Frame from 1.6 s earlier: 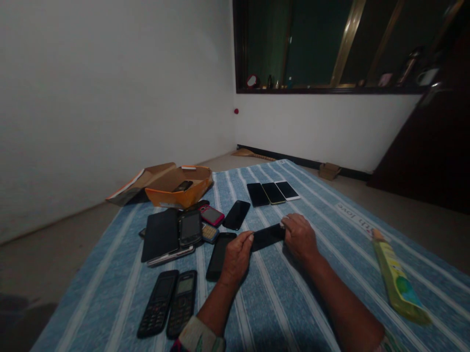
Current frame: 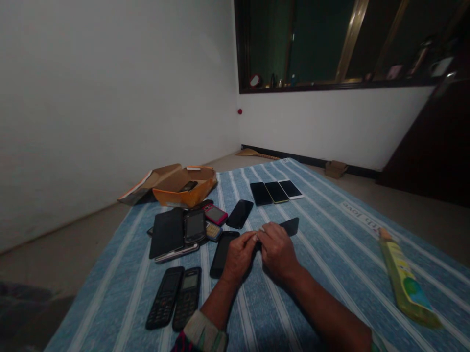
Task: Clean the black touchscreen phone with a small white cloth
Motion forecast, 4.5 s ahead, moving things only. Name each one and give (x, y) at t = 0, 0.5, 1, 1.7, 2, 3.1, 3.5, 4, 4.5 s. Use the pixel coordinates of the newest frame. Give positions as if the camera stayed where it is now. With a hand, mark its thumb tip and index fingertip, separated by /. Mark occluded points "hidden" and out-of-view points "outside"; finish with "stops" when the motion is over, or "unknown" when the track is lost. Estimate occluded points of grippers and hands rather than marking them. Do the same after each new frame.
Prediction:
black touchscreen phone: (286, 229) (271, 237) (289, 228) (266, 244) (269, 241) (275, 236) (274, 236) stops
small white cloth: (261, 231) (282, 228) (264, 236) (267, 236) (272, 235) (298, 231) (299, 233) (297, 234) (297, 230)
left hand: (256, 236)/(261, 234) (257, 238)/(262, 237) (260, 239)/(263, 239) (260, 240)/(264, 241) (260, 241)/(264, 242) (259, 240)/(263, 244) (258, 240)/(262, 241) stops
right hand: (261, 237)/(256, 240) (288, 226)/(281, 228) (267, 237)/(261, 240) (272, 237)/(264, 237) (278, 233)/(270, 235) (298, 219)/(296, 215) (299, 221)/(297, 216) (296, 218)/(294, 216) (297, 217)/(296, 212)

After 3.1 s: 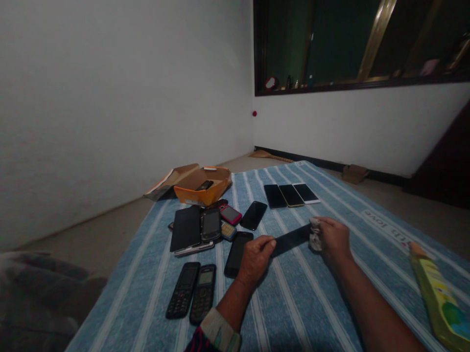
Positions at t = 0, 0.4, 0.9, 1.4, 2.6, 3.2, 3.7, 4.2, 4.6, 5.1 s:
black touchscreen phone: (291, 240) (290, 239) (291, 239) (291, 236) (283, 240) (290, 233) (285, 238) (288, 229) (287, 225) (287, 222)
small white cloth: (315, 237) (316, 238) (314, 239) (315, 235) (285, 229) (299, 222) (287, 225) (302, 236) (300, 237) (294, 241)
left hand: (274, 242)/(278, 246) (273, 242)/(277, 243) (274, 241)/(278, 243) (274, 242)/(279, 240) (281, 236)/(287, 226) (285, 233)/(290, 230) (283, 232)/(288, 230) (282, 231)/(288, 231) (280, 229)/(286, 230) (279, 229)/(285, 231)
right hand: (315, 223)/(313, 219) (316, 226)/(313, 220) (313, 223)/(311, 221) (315, 222)/(313, 216) (293, 230)/(281, 231) (308, 221)/(295, 217) (297, 227)/(284, 226) (305, 218)/(297, 212) (302, 220)/(298, 212) (297, 226)/(291, 219)

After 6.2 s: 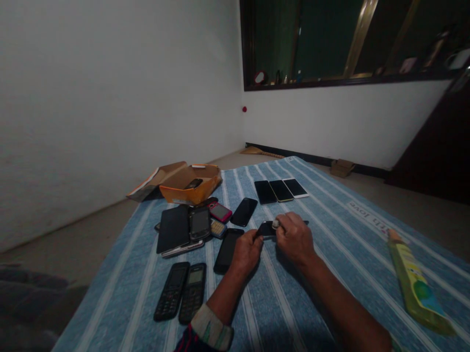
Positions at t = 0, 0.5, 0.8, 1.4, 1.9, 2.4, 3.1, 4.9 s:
black touchscreen phone: (270, 230) (269, 236) (295, 227) (278, 233) (274, 233) (278, 231) (297, 223) (278, 232)
small white cloth: (277, 225) (271, 231) (265, 233) (291, 226) (279, 229) (291, 223) (271, 230) (294, 219)
left hand: (261, 238)/(265, 241) (264, 236)/(267, 231) (263, 233)/(270, 233) (263, 232)/(268, 235) (263, 232)/(268, 233) (263, 232)/(267, 232) (264, 231)/(268, 233) (263, 232)/(267, 239)
right hand: (282, 225)/(276, 227) (278, 231)/(273, 234) (269, 234)/(263, 236) (296, 225)/(289, 227) (286, 229)/(277, 228) (297, 224)/(290, 224) (275, 230)/(268, 229) (299, 221)/(289, 218)

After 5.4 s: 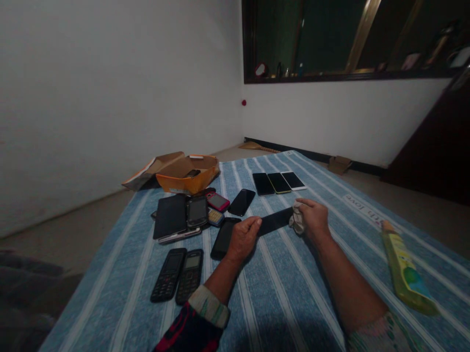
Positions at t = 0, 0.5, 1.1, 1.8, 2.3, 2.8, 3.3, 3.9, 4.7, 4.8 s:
black touchscreen phone: (275, 221) (277, 221) (277, 220) (276, 220) (276, 219) (276, 219) (274, 220) (292, 209) stops
small white cloth: (297, 219) (298, 222) (297, 221) (295, 221) (294, 219) (294, 220) (286, 210) (266, 224) stops
right hand: (296, 206)/(295, 200) (300, 211)/(299, 204) (299, 211)/(297, 203) (300, 210)/(297, 203) (300, 210)/(296, 203) (301, 212)/(294, 205) (288, 210)/(280, 209) (275, 218)/(263, 206) (275, 218)/(262, 213) (271, 222)/(260, 217)

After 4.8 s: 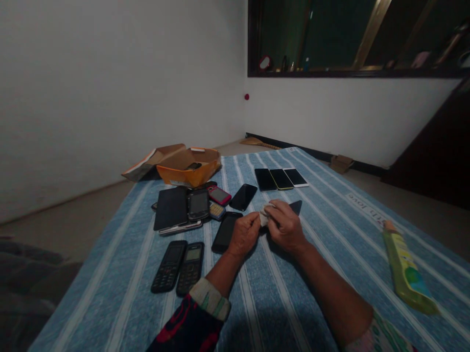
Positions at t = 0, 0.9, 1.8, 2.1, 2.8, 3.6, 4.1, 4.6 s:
black touchscreen phone: (295, 207) (297, 207) (296, 207) (277, 218) (294, 208) (295, 208) (278, 217) (276, 217)
small white cloth: (264, 218) (267, 219) (267, 218) (292, 207) (267, 211) (266, 218) (294, 204) (286, 207)
right hand: (273, 217)/(262, 212) (272, 217)/(267, 219) (272, 217)/(265, 216) (294, 210)/(286, 207) (270, 217)/(263, 217) (270, 217)/(264, 216) (300, 207)/(291, 202) (291, 207)/(283, 206)

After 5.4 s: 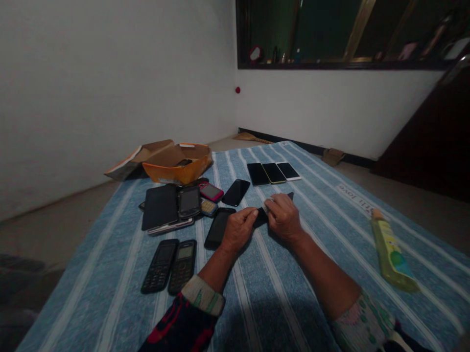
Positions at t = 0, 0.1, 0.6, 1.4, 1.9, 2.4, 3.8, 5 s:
black touchscreen phone: (263, 215) (287, 200) (287, 200) (264, 216) (264, 215) (267, 217) (273, 212) (273, 213)
small white cloth: (266, 205) (264, 206) (257, 210) (268, 207) hidden hidden (285, 202) (279, 197)
left hand: (257, 211)/(261, 217) (257, 212)/(262, 217) (258, 217)/(264, 212) (258, 217)/(264, 216) (260, 217)/(266, 215) (264, 217)/(269, 214) (263, 218)/(269, 218) (265, 217)/(270, 213)
right hand: (270, 207)/(264, 208) (263, 210)/(259, 212) (261, 212)/(257, 214) (272, 207)/(265, 209) (266, 210)/(265, 212) (270, 209)/(267, 212) (287, 202)/(281, 203) (282, 207)/(274, 209)

